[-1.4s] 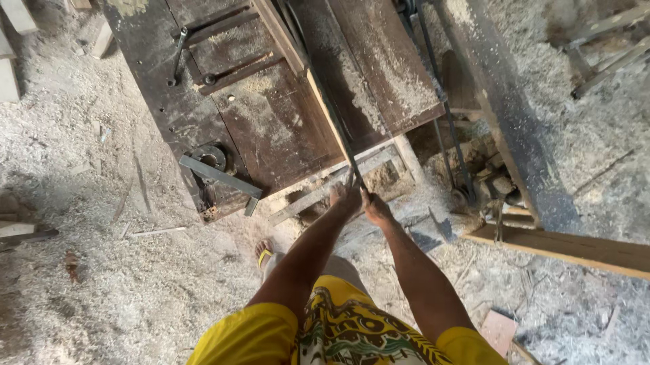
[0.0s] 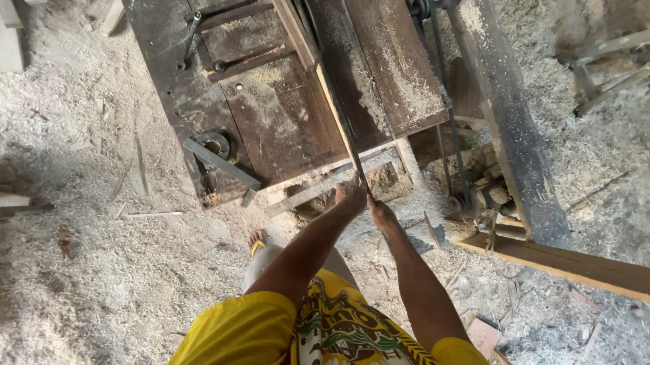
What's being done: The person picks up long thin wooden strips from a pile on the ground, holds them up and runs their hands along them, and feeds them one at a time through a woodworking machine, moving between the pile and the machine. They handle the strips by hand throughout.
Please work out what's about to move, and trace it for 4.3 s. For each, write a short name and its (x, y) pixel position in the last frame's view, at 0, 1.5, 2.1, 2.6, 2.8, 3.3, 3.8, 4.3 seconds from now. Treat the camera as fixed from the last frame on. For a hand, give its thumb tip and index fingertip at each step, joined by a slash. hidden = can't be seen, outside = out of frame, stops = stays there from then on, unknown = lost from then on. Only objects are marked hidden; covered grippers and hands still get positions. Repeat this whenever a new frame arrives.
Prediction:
long thin wooden strip with dark edge: (336, 106) (404, 247) (384, 215) (384, 220) (384, 221) (383, 218) (381, 214) (378, 210)
left hand: (364, 198)/(363, 175) (444, 315)/(427, 309) (414, 287)/(404, 283) (412, 284)/(400, 284) (410, 283)/(401, 282) (411, 281)/(401, 281) (405, 275)/(397, 273) (404, 273)/(396, 274)
right hand: (362, 192)/(358, 179) (422, 343)/(431, 326) (405, 320)/(412, 292) (407, 322)/(418, 295) (409, 320)/(416, 296) (411, 318)/(416, 294) (404, 312)/(412, 286) (404, 310)/(410, 284)

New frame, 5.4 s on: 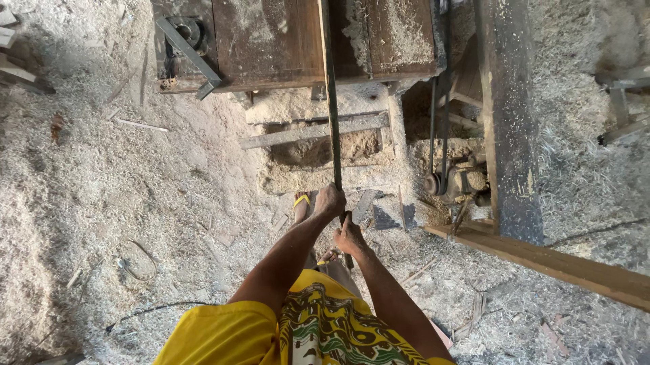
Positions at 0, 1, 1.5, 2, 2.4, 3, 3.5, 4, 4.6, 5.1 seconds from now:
long thin wooden strip with dark edge: (333, 114) (330, 86) (328, 70) (328, 53) (327, 44) (326, 26) (325, 9) (325, 7) (325, 3) outside
left hand: (343, 191)/(337, 192) (338, 152)/(333, 153) (336, 137)/(331, 138) (335, 123)/(331, 125) (336, 113)/(330, 115) (333, 100)/(328, 104) (332, 83)/(325, 86) (330, 81)/(326, 87) (330, 94)/(328, 99) (336, 101)/(330, 103)
right hand: (334, 225)/(350, 203) (329, 188)/(346, 167) (328, 172)/(344, 151) (326, 157)/(345, 136) (326, 149)/(343, 128) (327, 138)/(345, 118) (325, 122)/(342, 103) (317, 118)/(340, 104) (331, 142)/(341, 119) (330, 121)/(334, 108)

